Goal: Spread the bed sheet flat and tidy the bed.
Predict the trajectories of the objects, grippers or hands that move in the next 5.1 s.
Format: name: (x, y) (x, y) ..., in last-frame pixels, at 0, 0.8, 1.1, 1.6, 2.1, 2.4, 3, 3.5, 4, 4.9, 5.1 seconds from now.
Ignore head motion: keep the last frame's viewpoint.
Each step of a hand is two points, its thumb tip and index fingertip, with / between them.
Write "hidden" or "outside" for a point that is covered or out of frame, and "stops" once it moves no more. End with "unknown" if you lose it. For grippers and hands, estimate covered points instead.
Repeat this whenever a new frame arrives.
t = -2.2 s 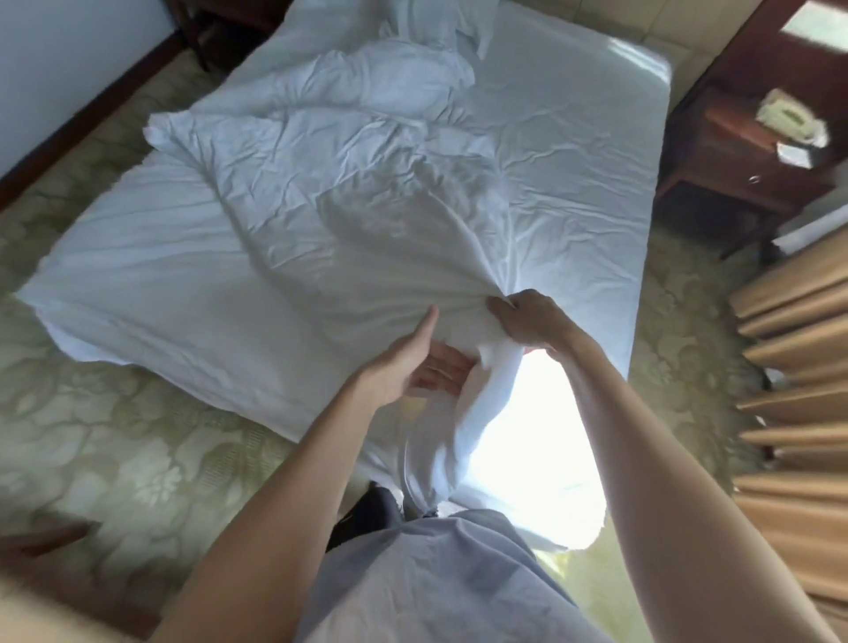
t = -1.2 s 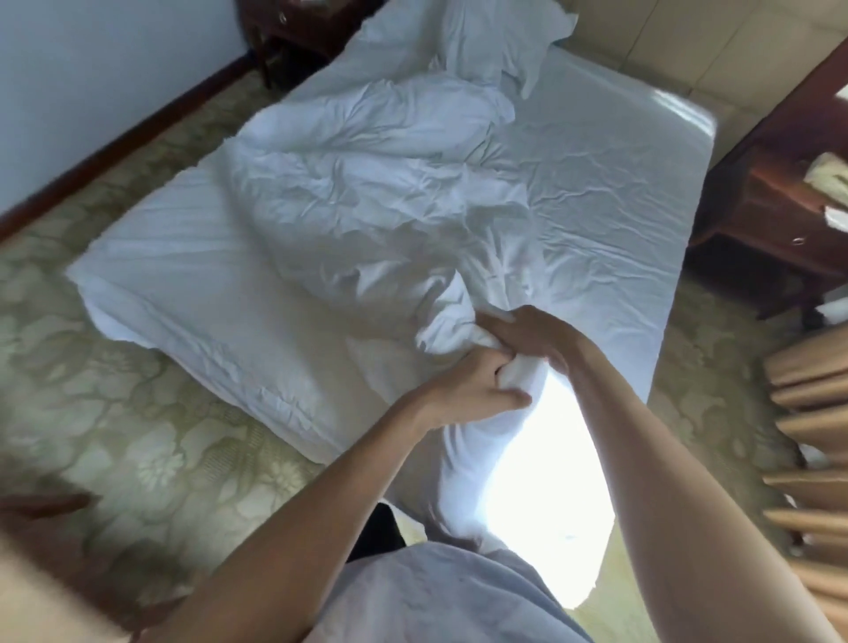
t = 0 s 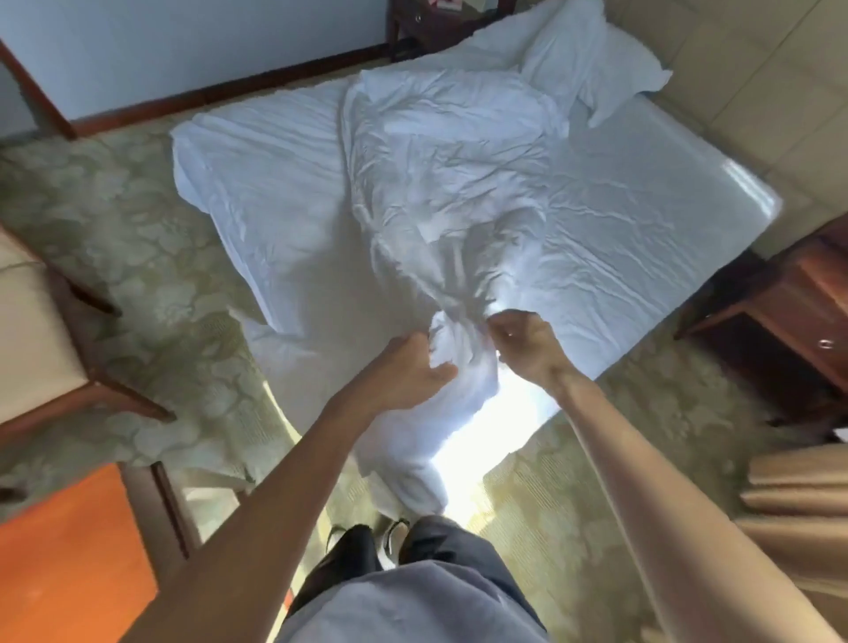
white duvet: (404, 219) (499, 258) (554, 288) (675, 457) (744, 502) (417, 255) (417, 255) (417, 255) (417, 255) (414, 249) (422, 234)
left hand: (452, 364)/(428, 369) (506, 488)/(471, 464) (506, 524)/(504, 521) outside outside outside (815, 569)/outside (680, 407)/(694, 408) (583, 303)/(591, 303) (540, 278)/(521, 274) (576, 276)/(568, 273)
right hand: (482, 327)/(481, 335) (516, 411)/(514, 382) (571, 457)/(573, 421) (746, 606)/(741, 562) (817, 595)/(792, 563) outside outside (741, 358)/(754, 359) (625, 268)/(626, 267) (500, 248)/(499, 252) (520, 231)/(520, 231)

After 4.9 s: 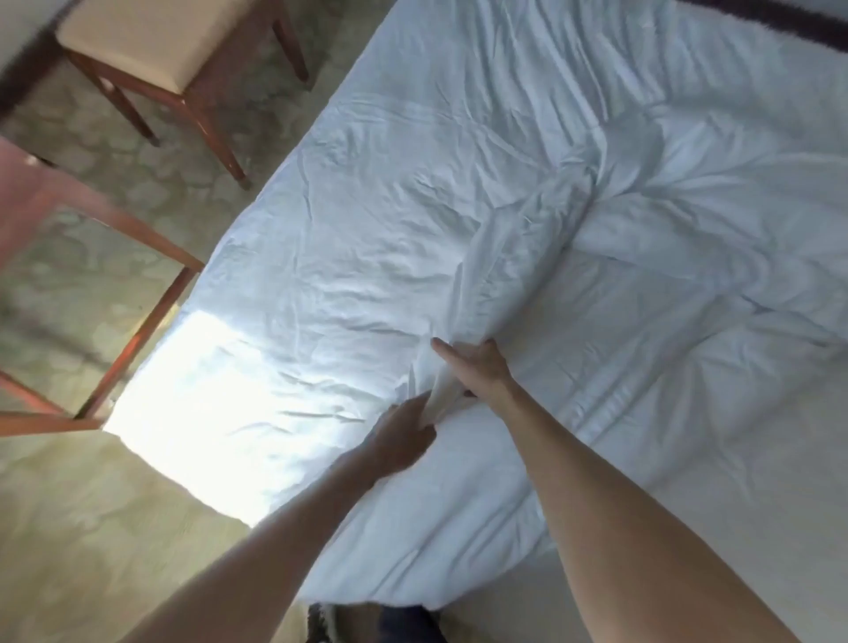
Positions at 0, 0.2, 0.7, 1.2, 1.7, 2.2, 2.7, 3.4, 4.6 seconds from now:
white duvet: (497, 259) (514, 252) (514, 302) (532, 379) (603, 434) (646, 470) (668, 444) (745, 417) (786, 479)
left hand: (427, 431)/(437, 399) (422, 492)/(434, 476) outside outside outside outside outside outside unknown
right hand: (432, 339)/(471, 349) (496, 357)/(519, 362) outside outside outside outside outside outside outside

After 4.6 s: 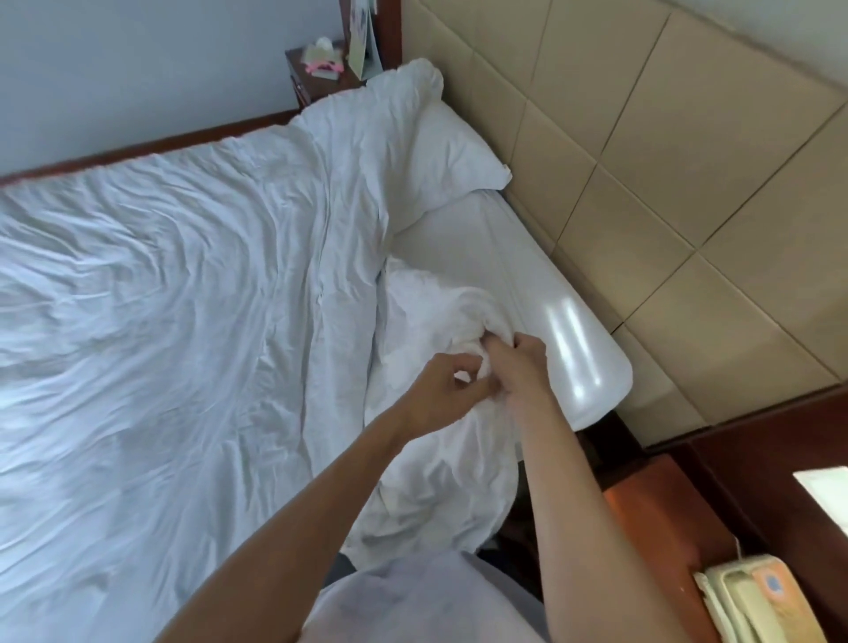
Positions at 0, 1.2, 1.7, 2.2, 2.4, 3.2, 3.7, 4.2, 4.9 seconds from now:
white duvet: (219, 351) (440, 347) (449, 402) (459, 461) (466, 493) (478, 407) (452, 413) (439, 377) (375, 229)
left hand: (488, 380)/(486, 393) (767, 373)/(729, 347) unknown
right hand: (478, 332)/(481, 351) (838, 366)/(807, 371) unknown

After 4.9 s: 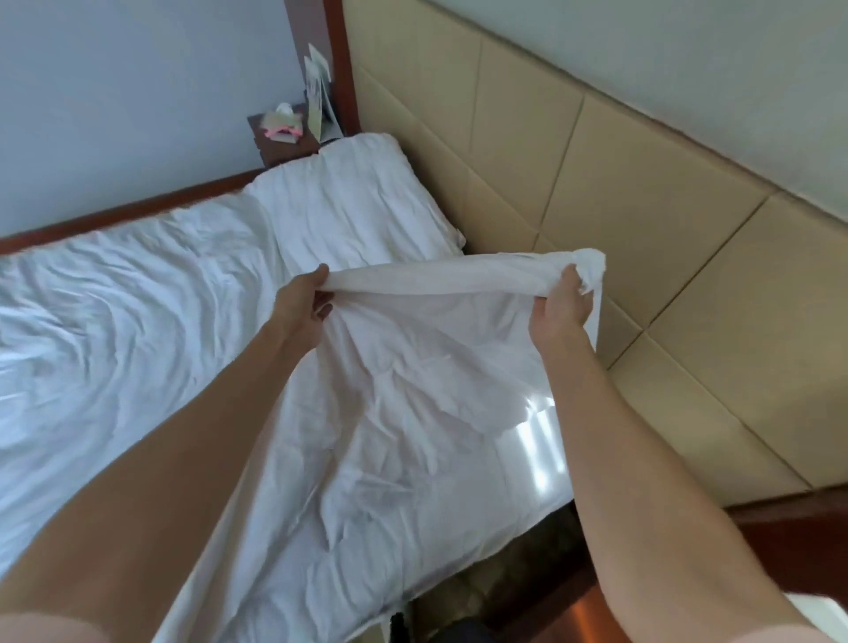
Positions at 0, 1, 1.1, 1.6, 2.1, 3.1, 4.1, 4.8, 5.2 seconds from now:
white duvet: (252, 358) (294, 272) (234, 390) (234, 390) (234, 390) (48, 465) (62, 374) outside outside
left hand: (332, 270)/(328, 275) (360, 235)/(363, 239) (372, 249)/(373, 255) (336, 345)/(338, 352) (256, 464)/(258, 469) (63, 554)/(80, 553) (14, 456)/(18, 448) outside outside
right hand: (572, 267)/(570, 270) (498, 210)/(505, 208) (481, 229)/(483, 227) (437, 303)/(432, 310) (343, 409)/(342, 416) (142, 456)/(133, 457) (119, 355)/(124, 357) (8, 560)/(19, 535) outside

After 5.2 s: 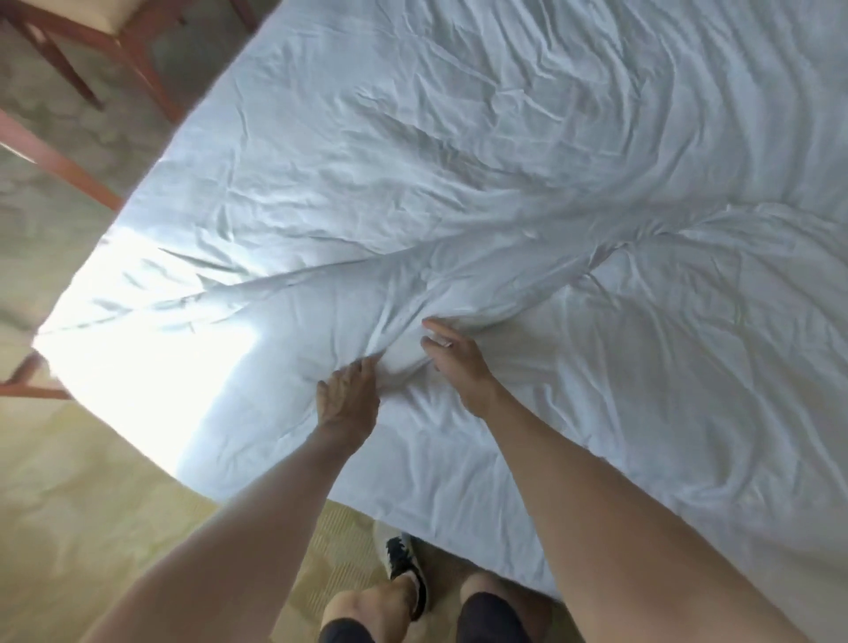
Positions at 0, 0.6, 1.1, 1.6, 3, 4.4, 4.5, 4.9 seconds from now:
white duvet: (510, 232) (519, 132) (526, 62) (474, 93) (322, 16) (653, 210) stops
left hand: (376, 392)/(371, 355) (248, 171)/(263, 152) (292, 36)/(310, 11) (282, 233)/(289, 192) outside outside outside outside
right hand: (423, 342)/(421, 324) (374, 179)/(374, 144) (422, 69)/(424, 24) (322, 224)/(329, 223) outside outside outside outside

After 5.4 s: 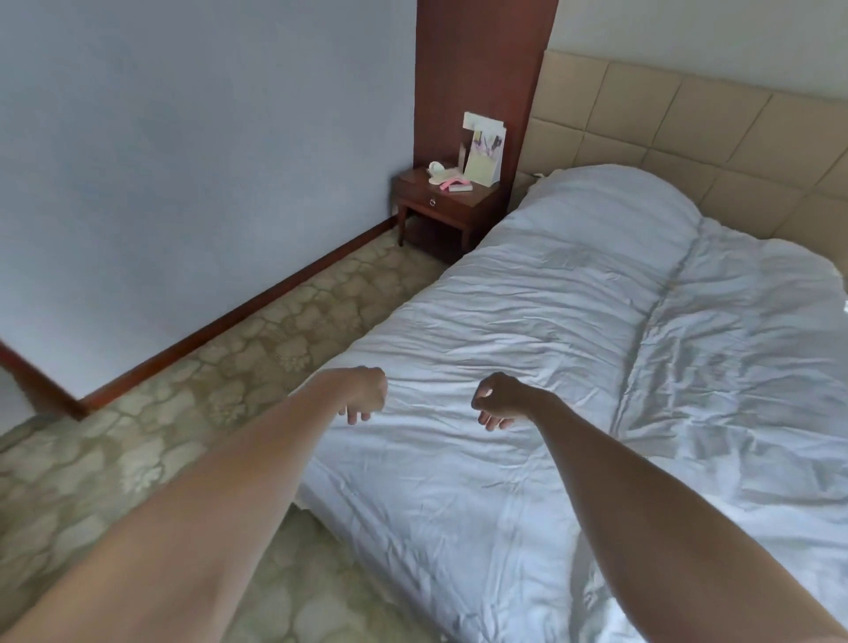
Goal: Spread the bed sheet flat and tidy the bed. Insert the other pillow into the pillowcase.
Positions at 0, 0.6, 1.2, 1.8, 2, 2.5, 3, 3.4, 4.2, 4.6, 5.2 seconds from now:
white duvet: (603, 371) (603, 371) (603, 371) (603, 371) (603, 371) (603, 371) (603, 371) (603, 371) (603, 371) (603, 371) (621, 160)
left hand: (377, 402)/(372, 410) (238, 283)/(234, 291) (225, 198)/(222, 201) (308, 150)/(304, 147) (346, 141)/(343, 138) (429, 124)/(427, 122) (488, 106)/(487, 107) (522, 115)/(520, 114) (572, 141)/(570, 137) (584, 162)/(593, 161) (587, 159)/(584, 160)
right hand: (477, 403)/(476, 407) (326, 283)/(332, 282) (287, 200)/(290, 202) (353, 167)/(355, 171) (388, 160)/(388, 160) (463, 136)/(461, 133) (515, 113)/(515, 112) (554, 121)/(553, 122) (599, 152)/(602, 155) (599, 167)/(608, 176) (595, 152)/(585, 163)

